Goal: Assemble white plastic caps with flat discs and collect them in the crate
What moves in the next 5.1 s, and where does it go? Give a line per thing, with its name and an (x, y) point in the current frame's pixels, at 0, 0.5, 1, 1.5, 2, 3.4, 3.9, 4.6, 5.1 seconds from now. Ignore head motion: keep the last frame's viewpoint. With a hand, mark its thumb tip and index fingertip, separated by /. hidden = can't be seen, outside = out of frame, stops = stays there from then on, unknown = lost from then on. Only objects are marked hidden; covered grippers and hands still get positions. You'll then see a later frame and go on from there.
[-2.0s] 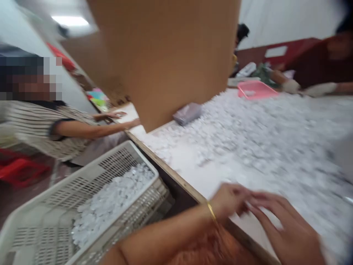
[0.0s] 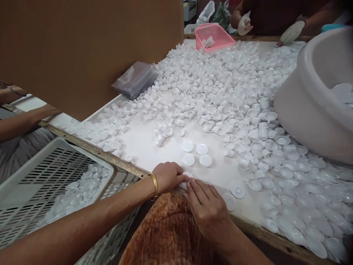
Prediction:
white cap with flat disc: (205, 160) (205, 160) (204, 159) (211, 169) (205, 173) hidden hidden hidden hidden
left hand: (188, 177)/(178, 184) (193, 169)/(185, 162) (207, 166)/(207, 153) (203, 173)/(204, 165) (195, 178)/(199, 164) (93, 155)/(88, 143) (149, 128)/(146, 119) (218, 114)/(219, 101) (204, 121)/(206, 116)
right hand: (188, 195)/(186, 184) (207, 192)/(200, 178) (233, 160)/(223, 152) (219, 166)/(210, 159) (201, 176)/(199, 163) unknown

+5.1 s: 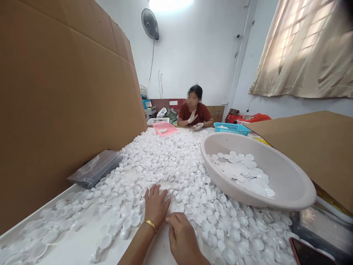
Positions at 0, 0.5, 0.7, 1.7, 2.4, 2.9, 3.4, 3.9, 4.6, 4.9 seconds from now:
left hand: (167, 199)/(168, 193) (161, 198)/(166, 193) (164, 198)/(170, 192) (150, 260)/(156, 252) (151, 223)/(151, 227) (152, 218)/(153, 224) (157, 218)/(160, 209) (146, 223)/(150, 218) (168, 217)/(167, 214) (166, 216)/(167, 218)
right hand: (175, 228)/(164, 224) (175, 228)/(164, 225) (175, 228)/(164, 223) (174, 227)/(168, 220) (168, 231)/(162, 213) (167, 229)/(165, 231) (173, 233)/(172, 238) (171, 226)/(165, 214) (173, 226)/(173, 212) (174, 223)/(171, 217)

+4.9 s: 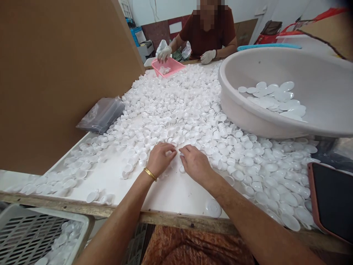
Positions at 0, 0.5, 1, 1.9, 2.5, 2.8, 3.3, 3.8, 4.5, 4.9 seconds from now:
left hand: (175, 150)/(176, 152) (169, 145)/(172, 143) (173, 144)/(177, 139) (175, 149)/(178, 147) (179, 142)/(179, 142) (180, 143)/(180, 141) (175, 140)/(179, 141) (181, 141)/(182, 137) (191, 143)/(191, 138) (188, 151)/(189, 145)
right hand: (183, 155)/(179, 151) (184, 152)/(180, 151) (186, 151)/(183, 150) (191, 148)/(186, 144) (190, 147)/(186, 141) (190, 147)/(187, 143) (191, 147)/(187, 144) (194, 146)/(191, 141) (197, 144)/(193, 141) (207, 132)/(204, 125)

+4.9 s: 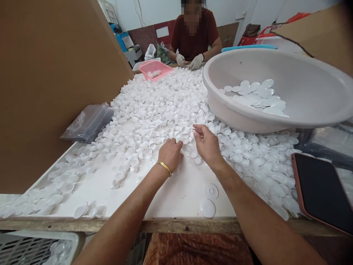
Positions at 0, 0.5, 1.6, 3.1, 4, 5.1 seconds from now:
left hand: (180, 154)/(181, 148) (192, 157)/(194, 153) (189, 149)/(190, 147) (137, 188)/(137, 179) (136, 175)/(135, 168) (139, 206)/(143, 197)
right hand: (196, 133)/(193, 127) (201, 128)/(200, 124) (189, 184)/(185, 177) (192, 152)/(191, 152) (187, 157)/(184, 157) (188, 157)/(186, 157)

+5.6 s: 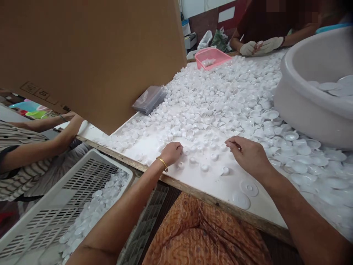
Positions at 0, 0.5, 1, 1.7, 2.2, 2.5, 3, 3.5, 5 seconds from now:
left hand: (181, 148)/(183, 154) (190, 140)/(194, 136) (187, 143)/(187, 141) (224, 175)/(224, 174) (226, 165)/(227, 166) (228, 165)/(227, 162) (225, 173)/(230, 167) (229, 178)/(233, 168) (206, 159)/(207, 160)
right hand: (231, 145)/(227, 145) (232, 144)/(228, 145) (256, 149)/(251, 152) (251, 184)/(246, 174) (235, 176)/(232, 167) (239, 178)/(230, 169) (235, 180)/(229, 169) (239, 185)/(232, 168) (210, 177)/(205, 167)

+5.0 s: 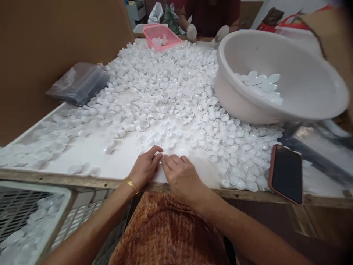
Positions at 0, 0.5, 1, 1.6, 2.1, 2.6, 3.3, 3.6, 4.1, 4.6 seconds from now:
white cap with flat disc: hidden hidden hidden (165, 158) (164, 160) (163, 159) (162, 159) (158, 156) (161, 159) (156, 163)
left hand: (162, 154)/(165, 154) (164, 154)/(167, 154) (163, 156)/(163, 154) (166, 153)/(166, 154) (166, 157)/(165, 157) (165, 157)/(164, 161) (165, 157)/(165, 158) (160, 154)/(159, 154) (159, 155)/(162, 159) (150, 135)/(164, 135)
right hand: (167, 171)/(162, 162) (167, 172)/(162, 161) (166, 175)/(160, 161) (173, 165)/(167, 155) (173, 165)/(168, 154) (169, 173)/(162, 162) (167, 173)/(160, 165) (167, 168)/(164, 153) (165, 167)/(164, 155) (164, 169)/(157, 155)

